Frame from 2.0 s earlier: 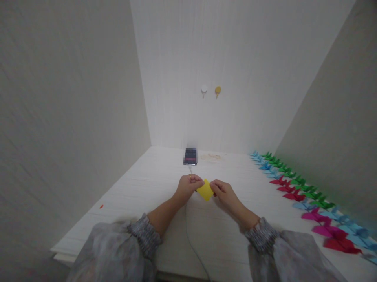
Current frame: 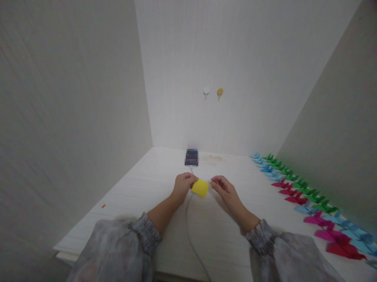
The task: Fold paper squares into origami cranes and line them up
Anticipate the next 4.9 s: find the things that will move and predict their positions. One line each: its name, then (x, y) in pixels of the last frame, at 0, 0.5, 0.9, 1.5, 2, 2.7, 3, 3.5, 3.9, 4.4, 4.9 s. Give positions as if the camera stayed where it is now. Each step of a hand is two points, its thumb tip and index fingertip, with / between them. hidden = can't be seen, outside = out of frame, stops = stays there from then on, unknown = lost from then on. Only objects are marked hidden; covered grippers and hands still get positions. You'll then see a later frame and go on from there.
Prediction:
yellow folded origami paper: (200, 188) (210, 190) (211, 191) (205, 192) (207, 193) (206, 194) (205, 193) (206, 196) (205, 195) (205, 195) (205, 198)
left hand: (198, 179)/(197, 181) (205, 180)/(204, 181) (207, 182)/(208, 181) (203, 183)/(205, 185) (207, 184)/(208, 190) (204, 186)/(204, 191) (204, 184)/(205, 189) (208, 185)/(207, 189) (208, 184)/(207, 187) (207, 185)/(207, 188) (209, 188)/(207, 188)
right hand: (212, 184)/(212, 182) (213, 183)/(213, 183) (213, 183)/(211, 183) (210, 188)/(207, 179) (212, 184)/(208, 185) (211, 188)/(207, 185) (213, 190)/(209, 186) (214, 191)/(209, 188) (214, 184)/(208, 183) (211, 186)/(208, 188) (210, 188)/(208, 191)

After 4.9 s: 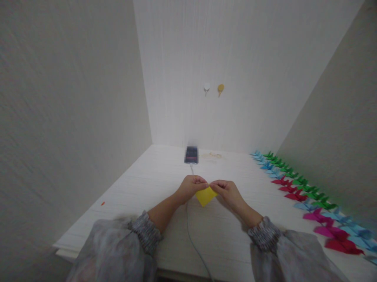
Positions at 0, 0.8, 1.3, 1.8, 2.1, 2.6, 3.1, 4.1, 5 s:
yellow folded origami paper: (206, 196) (205, 190) (204, 191) (206, 195) (205, 191) (208, 186) (206, 184) (213, 181) (209, 189)
left hand: (210, 186)/(207, 185) (204, 183)/(203, 183) (205, 183)/(204, 184) (207, 185)/(206, 185) (206, 183)/(205, 182) (208, 178)/(205, 179) (205, 177)/(201, 178) (208, 179)/(208, 179) (208, 179)/(207, 183)
right hand: (211, 185)/(208, 189) (219, 180)/(221, 189) (216, 182)/(216, 187) (213, 183)/(211, 186) (216, 182)/(216, 187) (212, 180)/(209, 183) (215, 183)/(211, 173) (214, 180)/(212, 179) (217, 185)/(209, 182)

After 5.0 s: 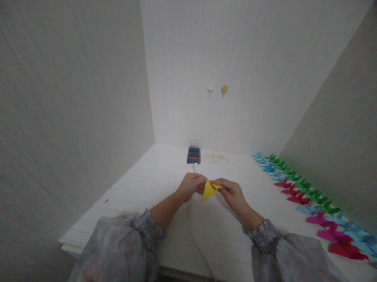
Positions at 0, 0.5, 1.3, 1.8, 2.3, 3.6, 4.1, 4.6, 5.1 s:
yellow folded origami paper: (210, 190) (210, 190) (209, 192) (209, 193) (206, 187) (210, 182) stops
left hand: (209, 180)/(208, 184) (209, 179)/(208, 182) (211, 182)/(210, 185) (210, 185)/(208, 185) (204, 181)/(204, 181) (207, 178)/(205, 174) (211, 181)/(207, 181) stops
right hand: (218, 187)/(210, 183) (217, 188)/(210, 183) (212, 184)/(209, 188) (213, 185)/(210, 188) (222, 180)/(221, 186) (211, 181)/(212, 187) (210, 185)/(205, 182) (210, 187)/(205, 182) (212, 185)/(207, 179)

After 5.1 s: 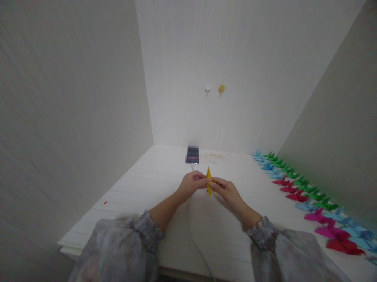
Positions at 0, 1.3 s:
yellow folded origami paper: (209, 183) (214, 191)
right hand: (211, 184)/(206, 179) (218, 188)/(208, 184)

